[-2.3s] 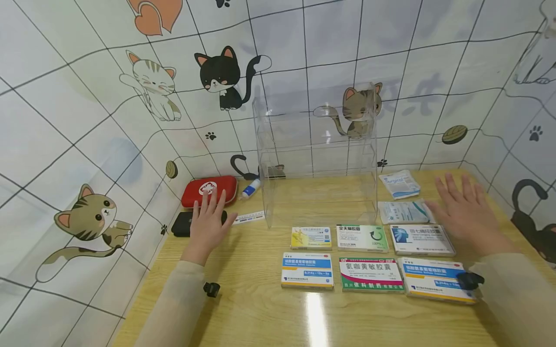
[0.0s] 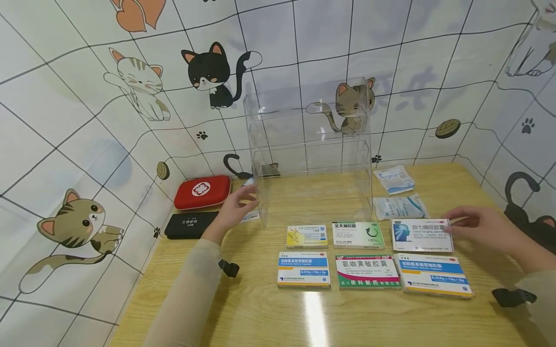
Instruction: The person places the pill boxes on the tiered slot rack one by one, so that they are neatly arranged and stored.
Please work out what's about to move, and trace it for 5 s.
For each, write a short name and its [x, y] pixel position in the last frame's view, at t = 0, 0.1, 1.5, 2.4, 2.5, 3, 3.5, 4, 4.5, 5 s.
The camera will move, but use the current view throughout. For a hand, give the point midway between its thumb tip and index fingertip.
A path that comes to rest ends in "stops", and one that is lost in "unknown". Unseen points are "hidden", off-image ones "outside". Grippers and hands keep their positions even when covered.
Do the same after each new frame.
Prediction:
white pill box with blue head picture: [422, 235] [422, 234] [304, 83] [275, 100] stops
blue, white and orange pill box: [434, 275] [434, 275] [434, 275] [434, 275] [434, 275] [434, 275] [434, 275] [434, 275] [434, 275] [436, 260]
right hand: [446, 224] [448, 221] [334, 78] [300, 91] [305, 95] [345, 143] [400, 198] [432, 241] [455, 263] [462, 256]

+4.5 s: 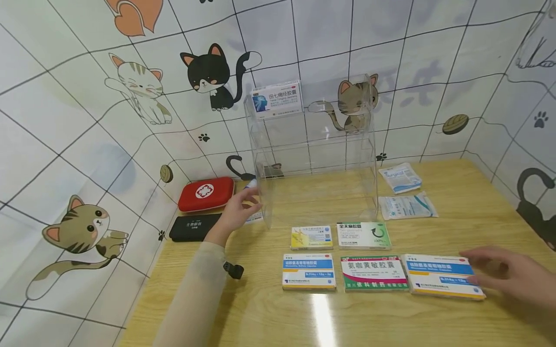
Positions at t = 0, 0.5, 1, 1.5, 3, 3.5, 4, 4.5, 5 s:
blue, white and orange pill box: [444, 277] [445, 269] [429, 219] [390, 134] [340, 82] [334, 86] stops
right hand: [465, 264] [472, 257] [468, 209] [429, 123] [366, 61] [361, 66] [367, 76] [379, 161] [386, 220]

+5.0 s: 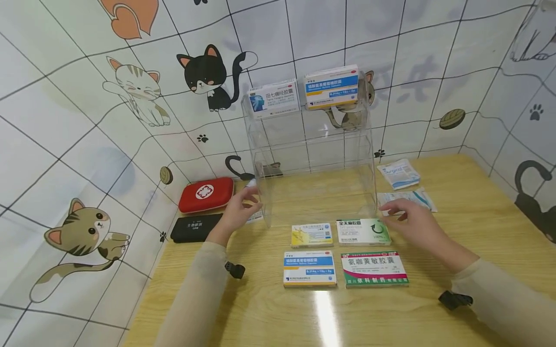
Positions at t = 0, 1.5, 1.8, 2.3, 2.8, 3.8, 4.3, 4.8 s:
white and green pill box: [363, 231] [343, 193] [317, 153] [288, 119] [280, 130] stops
right hand: [385, 216] [372, 186] [345, 144] [312, 112] [301, 120] [369, 212] [392, 254] [398, 263]

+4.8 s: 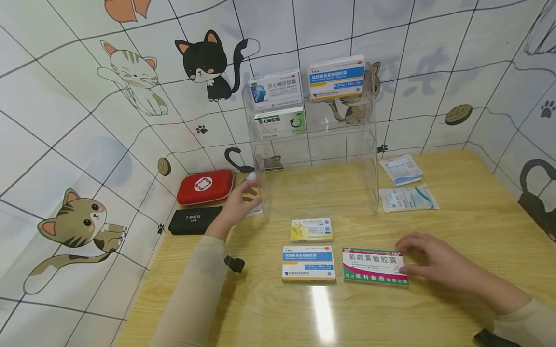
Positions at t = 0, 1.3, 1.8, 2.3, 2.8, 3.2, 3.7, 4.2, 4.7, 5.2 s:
pink, white and green pill box: [375, 267] [347, 115] [343, 88] [337, 108] stops
blue, white and orange pill box: [308, 263] [308, 263] [308, 263] [308, 263] [308, 263] [308, 263] [308, 263] [308, 263] [311, 262] [309, 218]
right hand: [399, 261] [383, 107] [379, 77] [366, 95] [364, 106] [349, 160] [334, 225] [331, 258] [333, 255] [335, 210]

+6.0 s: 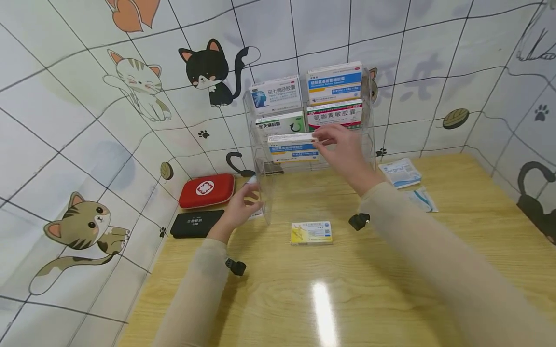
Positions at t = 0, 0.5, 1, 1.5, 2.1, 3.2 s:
blue, white and orange pill box: [293, 147] [284, 154] stops
small yellow and white pill box: [311, 232] [311, 232] [311, 232] [311, 232] [310, 232] [323, 217]
right hand: [317, 139] [306, 145] [316, 167] [331, 218] [331, 231] [348, 209]

